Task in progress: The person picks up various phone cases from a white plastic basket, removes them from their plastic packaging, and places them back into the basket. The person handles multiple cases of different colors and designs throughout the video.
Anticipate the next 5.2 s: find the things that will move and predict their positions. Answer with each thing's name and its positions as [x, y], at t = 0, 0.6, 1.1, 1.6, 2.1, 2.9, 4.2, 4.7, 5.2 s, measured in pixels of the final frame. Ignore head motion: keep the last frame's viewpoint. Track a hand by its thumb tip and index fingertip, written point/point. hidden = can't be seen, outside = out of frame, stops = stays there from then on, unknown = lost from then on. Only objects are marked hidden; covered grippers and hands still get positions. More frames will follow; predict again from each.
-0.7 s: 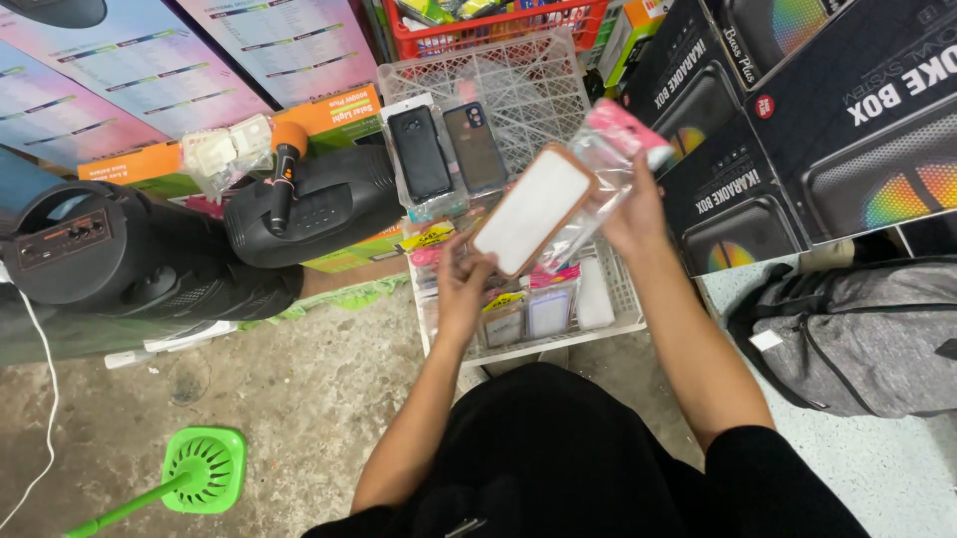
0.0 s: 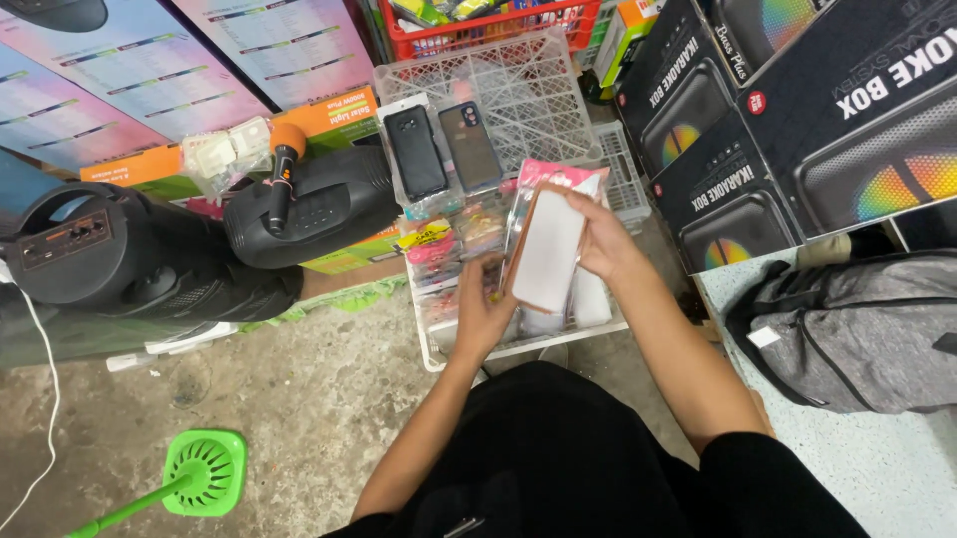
brown phone case: [544, 248] [536, 247] [517, 216] [503, 159] [480, 150] stops
white foam insert: [547, 250] [537, 247] [547, 205] [524, 132] [500, 136] [500, 126] [597, 282] stops
clear plastic sleeve with pink header: [553, 224] [533, 231] [512, 203] [499, 152] [475, 150] stops
left hand: [516, 282]/[503, 257] [514, 255]/[525, 249] [507, 231]/[506, 203] [488, 164]/[467, 141] [466, 174]/[442, 142] [481, 185]/[465, 150] [623, 327]/[607, 310] stops
right hand: [575, 193]/[552, 185] [555, 192]/[546, 192] [562, 203]/[555, 199] [530, 136]/[527, 135] [503, 142]/[506, 139] [508, 131]/[500, 132] [599, 261]/[591, 255] [595, 277]/[588, 266] [594, 272]/[588, 263]

